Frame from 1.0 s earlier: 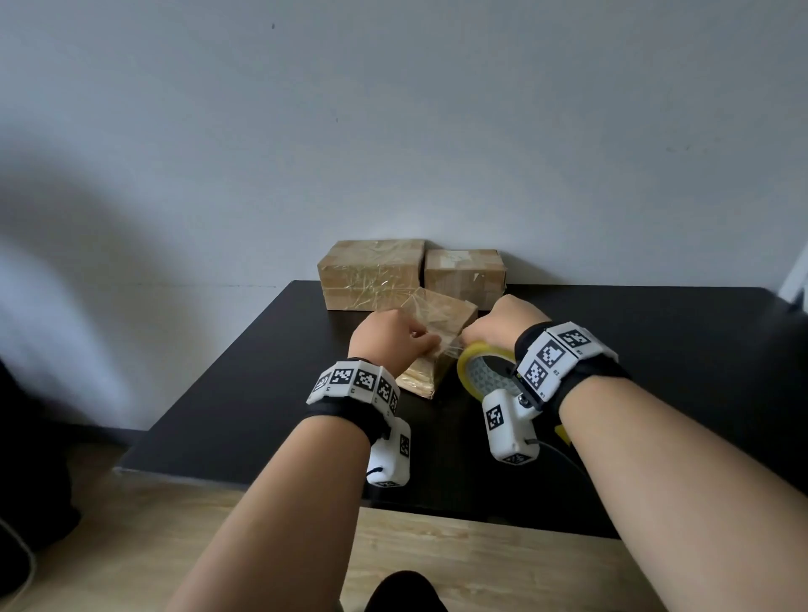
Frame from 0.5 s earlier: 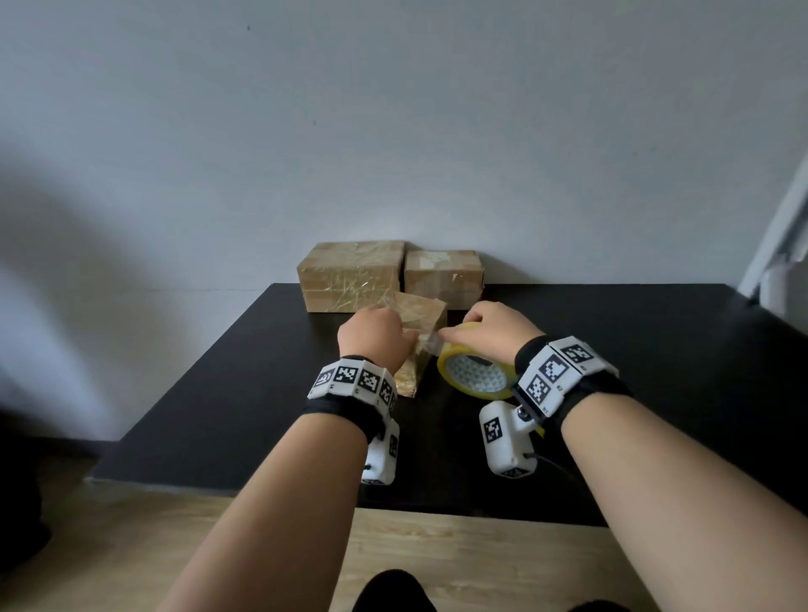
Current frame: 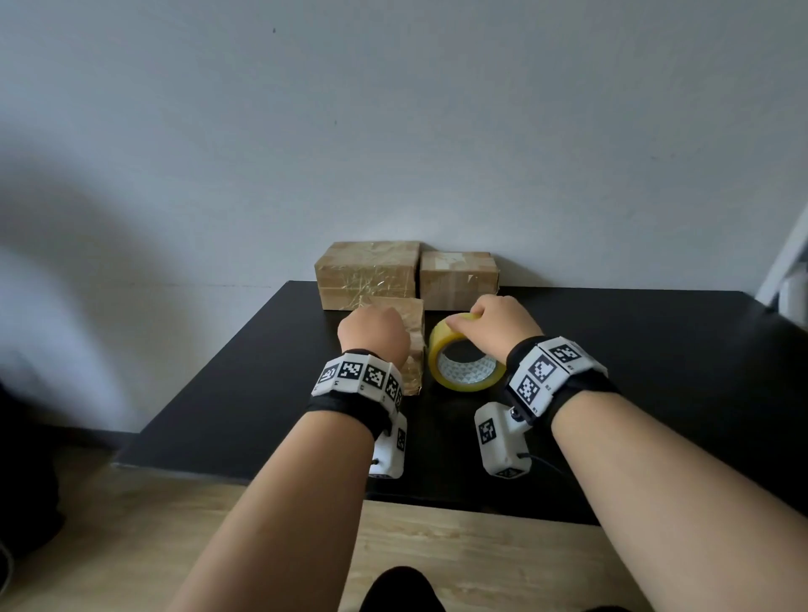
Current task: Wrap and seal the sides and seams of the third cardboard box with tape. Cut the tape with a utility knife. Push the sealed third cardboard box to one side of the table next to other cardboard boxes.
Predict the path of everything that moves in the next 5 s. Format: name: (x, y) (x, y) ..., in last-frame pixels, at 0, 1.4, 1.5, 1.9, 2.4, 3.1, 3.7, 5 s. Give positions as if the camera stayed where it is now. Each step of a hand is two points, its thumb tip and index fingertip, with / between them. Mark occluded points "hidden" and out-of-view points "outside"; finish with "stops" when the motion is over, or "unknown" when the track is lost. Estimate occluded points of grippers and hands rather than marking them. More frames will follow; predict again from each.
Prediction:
small taped cardboard box: (401, 338) (377, 333) (376, 334) (380, 342) (377, 344) (379, 344) stops
yellow tape roll: (465, 355) (474, 383) (474, 383) (474, 383) (474, 383) (474, 383) (474, 383) (435, 367)
yellow and black utility knife: hidden (528, 391) (532, 382) (486, 349) (449, 381) (450, 390) (517, 339) hidden
left hand: (394, 325)/(387, 339) (422, 352)/(430, 341) (422, 350)/(429, 335) (400, 345)/(409, 348) (399, 345)/(405, 346) (400, 345)/(406, 347) (411, 349)/(399, 372) (396, 356)/(392, 350)
right hand: (447, 316)/(474, 318) (530, 396)/(536, 386) (530, 381)/(536, 384) (476, 322)/(474, 337) (448, 364)/(448, 382) (442, 369)/(441, 383) (512, 338)/(517, 341) (442, 352)/(442, 349)

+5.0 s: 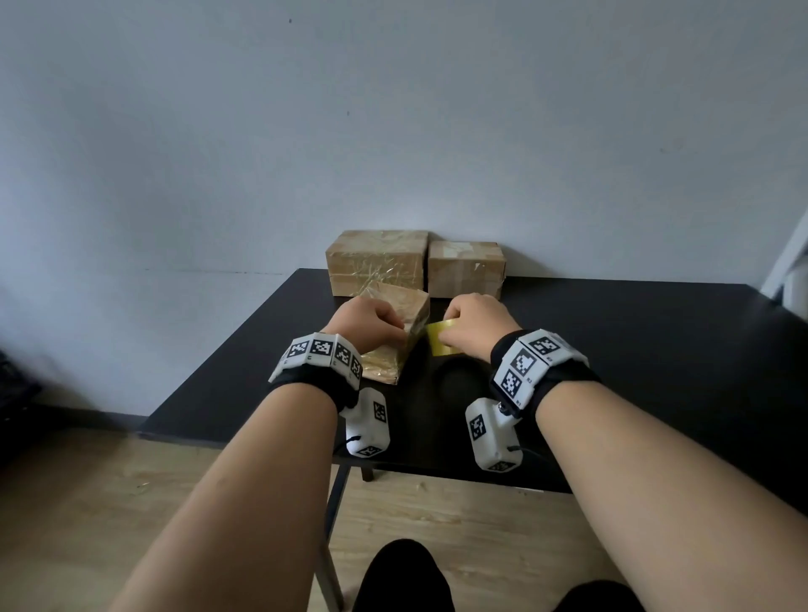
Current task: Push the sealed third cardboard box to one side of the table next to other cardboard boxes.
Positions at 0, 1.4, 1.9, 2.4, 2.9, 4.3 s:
small taped cardboard box: (394, 328) (371, 331) (383, 327) (382, 329) (384, 300) (560, 271)
yellow tape roll: (444, 338) (509, 340) stops
left hand: (405, 337)/(401, 331) (364, 335)/(336, 340) (369, 324)/(334, 323) (375, 370)/(372, 309) (376, 342)/(359, 279) (531, 268)/(533, 263)
right hand: (449, 333)/(450, 331) (404, 326)/(417, 328) (402, 325)/(431, 326) (389, 331)/(396, 312) (414, 295)/(441, 286) (595, 287)/(581, 281)

